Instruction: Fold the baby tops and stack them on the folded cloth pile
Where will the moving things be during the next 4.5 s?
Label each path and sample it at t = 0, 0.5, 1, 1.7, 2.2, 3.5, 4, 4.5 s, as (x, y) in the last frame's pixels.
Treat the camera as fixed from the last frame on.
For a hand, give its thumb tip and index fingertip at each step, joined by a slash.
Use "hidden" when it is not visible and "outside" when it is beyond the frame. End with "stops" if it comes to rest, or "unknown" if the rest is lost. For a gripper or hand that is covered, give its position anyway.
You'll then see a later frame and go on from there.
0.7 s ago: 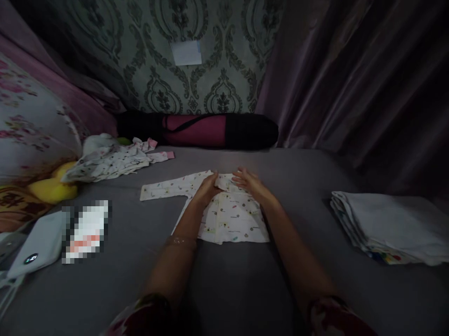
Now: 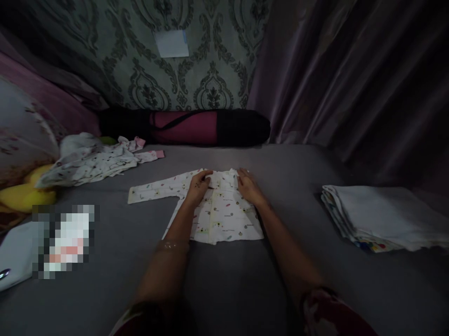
left hand: (210, 179)/(213, 173) (206, 182)/(209, 173) (216, 181)/(221, 171) (220, 184)/(214, 176) (215, 185)/(208, 176) (140, 191)/(137, 192) unknown
right hand: (239, 178)/(235, 171) (234, 183)/(239, 174) (228, 182)/(227, 171) (234, 184)/(238, 174) (229, 180)/(234, 171) (188, 182)/(188, 181) (175, 191)/(184, 175) (177, 184)/(184, 168)

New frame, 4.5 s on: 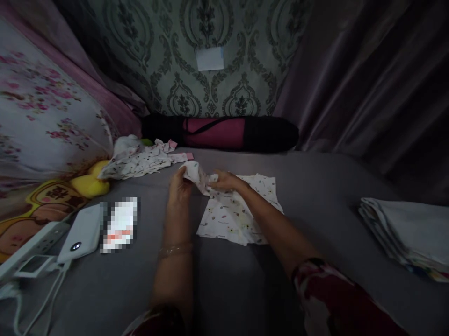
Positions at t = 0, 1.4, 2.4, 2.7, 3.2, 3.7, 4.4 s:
left hand: (186, 167)/(185, 164) (218, 187)/(219, 175) (234, 186)/(229, 176) (231, 186)/(224, 178) (229, 185)/(221, 178) (221, 199)/(212, 191) (209, 222)/(207, 209)
right hand: (208, 185)/(213, 170) (255, 183)/(252, 176) (242, 188)/(242, 177) (243, 188)/(245, 179) (253, 186)/(260, 179) (273, 197)/(274, 187) (285, 243)/(275, 230)

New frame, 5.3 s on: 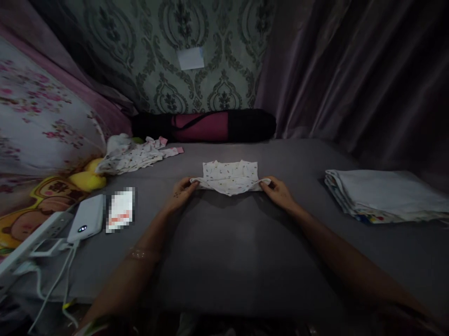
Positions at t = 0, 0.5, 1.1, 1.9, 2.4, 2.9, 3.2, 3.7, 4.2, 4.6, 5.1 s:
left hand: (200, 182)/(200, 182) (203, 164)/(206, 164) (204, 167)/(201, 167) (223, 172)/(227, 166) (224, 173)/(227, 166) (224, 173)/(227, 170) (225, 173)/(227, 172) (224, 173)/(226, 171) (224, 173)/(226, 172) (224, 171)/(226, 170) (224, 169)/(225, 160)
right hand: (260, 183)/(259, 182) (257, 164)/(255, 166) (260, 167)/(261, 166) (238, 174)/(233, 174) (226, 164)/(227, 165) (236, 161)/(235, 162) (235, 168)/(231, 165) (235, 166)/(230, 164) (235, 167)/(231, 168) (236, 157)/(230, 156) (234, 167)/(231, 168)

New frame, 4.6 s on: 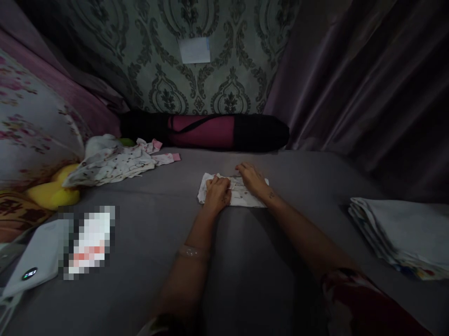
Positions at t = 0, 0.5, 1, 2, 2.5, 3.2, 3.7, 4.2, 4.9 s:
left hand: (228, 190)/(230, 189) (227, 187)/(229, 176) (222, 180)/(221, 175) (233, 188)/(225, 178) (221, 186)/(215, 177) (211, 182)/(209, 174) (206, 182)/(206, 172) unknown
right hand: (243, 173)/(235, 171) (240, 186)/(236, 186) (250, 180)/(245, 175) (240, 188)/(249, 179) (250, 188)/(257, 180) (246, 189)/(251, 180) (234, 188)/(236, 179) (223, 188)/(226, 177) (211, 187)/(216, 176)

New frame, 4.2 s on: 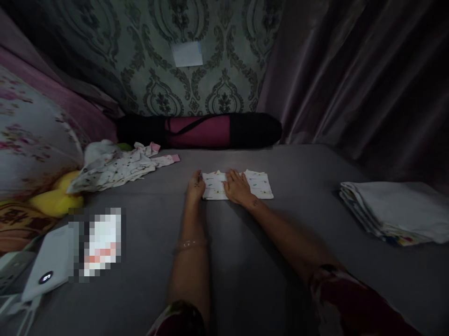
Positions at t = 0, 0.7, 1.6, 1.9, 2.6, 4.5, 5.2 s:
white patterned long-sleeved baby top: (235, 185) (236, 185) (237, 185) (236, 185) (234, 185) (240, 178) (248, 223)
right hand: (225, 183)/(227, 174) (213, 183)/(216, 173) (213, 181)/(214, 171) (228, 185)/(230, 175) (247, 180)/(249, 171) (268, 171)/(264, 163) (298, 237)/(279, 234)

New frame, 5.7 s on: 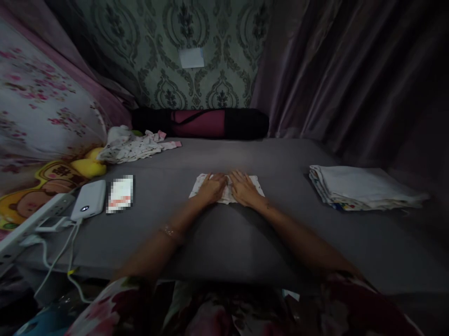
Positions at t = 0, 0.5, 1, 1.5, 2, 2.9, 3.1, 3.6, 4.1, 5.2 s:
left hand: (223, 186)/(227, 179) (227, 186)/(227, 177) (217, 184)/(216, 176) (205, 183)/(206, 176) (196, 179)/(199, 173) (195, 179)/(199, 173) (195, 177)/(199, 173) (195, 174)/(199, 172) (211, 190)/(213, 182) (203, 181)/(197, 178)
right hand: (235, 186)/(231, 175) (234, 186)/(233, 176) (243, 185)/(245, 176) (246, 185)/(247, 175) (225, 186)/(224, 177) (202, 187)/(206, 176) (198, 186)/(202, 176) (198, 182)/(201, 173) (218, 186)/(217, 177) (258, 187)/(258, 186)

